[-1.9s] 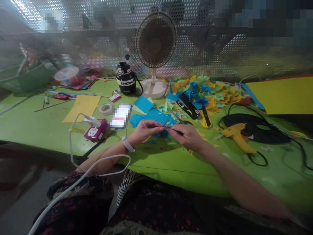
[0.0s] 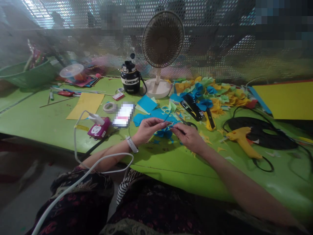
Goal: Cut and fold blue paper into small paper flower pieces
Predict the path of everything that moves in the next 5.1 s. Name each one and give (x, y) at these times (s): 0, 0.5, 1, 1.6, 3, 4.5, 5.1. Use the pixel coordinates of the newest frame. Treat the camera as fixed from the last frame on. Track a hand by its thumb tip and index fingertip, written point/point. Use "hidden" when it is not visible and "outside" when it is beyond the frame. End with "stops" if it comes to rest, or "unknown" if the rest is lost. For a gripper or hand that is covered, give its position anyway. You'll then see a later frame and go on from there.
right hand: (171, 129)/(172, 134) (169, 131)/(169, 128) (170, 130)/(169, 132) (170, 130)/(170, 134) (171, 130)/(170, 131) (172, 130)/(170, 134) (170, 131)/(173, 131)

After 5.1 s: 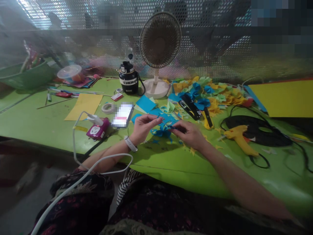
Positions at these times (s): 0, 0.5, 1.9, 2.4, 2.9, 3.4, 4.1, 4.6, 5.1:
blue paper flower: (162, 132) (162, 132) (162, 132) (162, 132) (162, 132) (162, 132) (163, 126) (158, 119) (160, 122)
small folded blue paper petal: (173, 127) (173, 126) (170, 125) (169, 128) (177, 132) (182, 129) hidden hidden hidden
left hand: (161, 119)/(157, 120) (162, 120)/(159, 120) (166, 130)/(166, 128) (167, 133)/(168, 132) (163, 125)/(162, 125) (163, 125)/(158, 130) (159, 132)/(159, 132) (158, 124)/(156, 124) (155, 125)/(158, 121)
right hand: (169, 130)/(172, 130) (171, 129)/(170, 128) (176, 125)/(173, 125) (171, 131)/(168, 129) (179, 134)/(177, 136) (183, 130)/(181, 132) (212, 110)/(210, 111) (243, 121)/(246, 121) (234, 142)/(239, 139)

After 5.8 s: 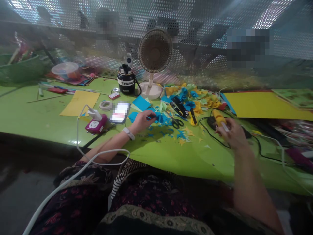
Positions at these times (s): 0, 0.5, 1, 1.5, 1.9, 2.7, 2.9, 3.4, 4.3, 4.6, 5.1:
yellow hot glue gun: (220, 121) (197, 110) (174, 124) (174, 124) (174, 123) (174, 122) (174, 121) (174, 122) (212, 129) (216, 129) (214, 127)
blue paper flower: (157, 117) (155, 114) (157, 114) (158, 115) (158, 115) (158, 114) (158, 114) (158, 114) (154, 113) (154, 112) (152, 110)
left hand: (156, 119)/(155, 117) (157, 118)/(155, 113) (159, 119)/(154, 115) (159, 120)/(154, 116) (159, 120)/(155, 116) (160, 120)/(155, 117) (160, 120)/(155, 117) (159, 120)/(155, 117) (156, 117)/(153, 114) (156, 116)/(152, 114) (153, 112)/(150, 111)
right hand: (216, 127)/(219, 123) (187, 118)/(190, 116) (170, 131)/(173, 130) (168, 131)/(174, 132) (168, 130)/(174, 132) (169, 129)/(176, 132) (169, 129)/(177, 132) (168, 130)/(175, 133) (207, 135)/(213, 132) (214, 132)/(216, 129) (185, 129)/(184, 131)

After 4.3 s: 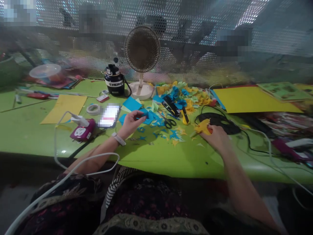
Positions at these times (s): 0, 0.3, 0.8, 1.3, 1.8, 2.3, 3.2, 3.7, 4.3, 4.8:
blue paper flower: (144, 114) (144, 114) (142, 112) (143, 112) (151, 119) (152, 121) (154, 119) (155, 119) (156, 120) (159, 118)
small folded blue paper petal: hidden hidden hidden (162, 133) (157, 122) (156, 123) (157, 123) (158, 124) (157, 124) hidden
left hand: (147, 118)/(144, 116) (147, 117)/(143, 115) (144, 114)/(141, 112) (144, 115)/(141, 111) (150, 122)/(150, 121) (154, 124)/(153, 125) (153, 125)/(153, 125) (153, 126)/(154, 125) (154, 126)/(155, 125) (155, 132)/(159, 124)
right hand: (199, 132)/(205, 129) (205, 129)/(208, 126) (178, 128)/(176, 130) (164, 135)/(161, 135) (157, 125)/(156, 124) (157, 126)/(154, 123) (156, 127)/(156, 121) (157, 127)/(159, 125) (156, 128)/(159, 127) (162, 121)/(164, 122)

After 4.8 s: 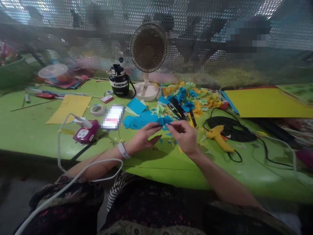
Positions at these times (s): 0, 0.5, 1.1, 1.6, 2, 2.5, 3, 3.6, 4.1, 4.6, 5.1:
left hand: (160, 137)/(164, 128) (161, 139)/(166, 130) (160, 140)/(165, 130) (160, 140)/(165, 130) (160, 140)/(166, 129) (159, 137)/(163, 129) (159, 135)/(162, 131) (159, 137)/(163, 132) (158, 135)/(162, 129) (155, 133)/(162, 126) (155, 133)/(158, 131)
right hand: (167, 126)/(170, 126) (167, 125)/(169, 125) (167, 126)/(168, 126) (167, 127)/(168, 128) (167, 127)/(168, 128) (165, 128)/(168, 125) (166, 128)/(166, 126) (166, 128)/(164, 127) (168, 127)/(168, 121) (171, 122)/(171, 119) (170, 122)/(172, 121)

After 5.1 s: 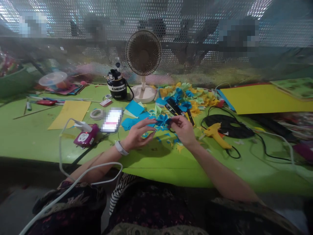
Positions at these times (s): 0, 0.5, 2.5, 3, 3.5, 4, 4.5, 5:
blue paper flower: (163, 121) (157, 123) hidden hidden hidden hidden hidden hidden
flat blue paper cutout: hidden hidden (148, 120) (146, 118) (146, 117) (152, 122) (156, 126) (154, 128)
left hand: (153, 134)/(156, 131) (152, 126)/(149, 129) unknown
right hand: (167, 122)/(170, 121) (163, 127)/(163, 125) (149, 122)/(149, 116) (147, 121)/(147, 120) (146, 117)/(147, 118) (160, 125)/(155, 125) (162, 127)/(163, 130) (161, 129)/(162, 131)

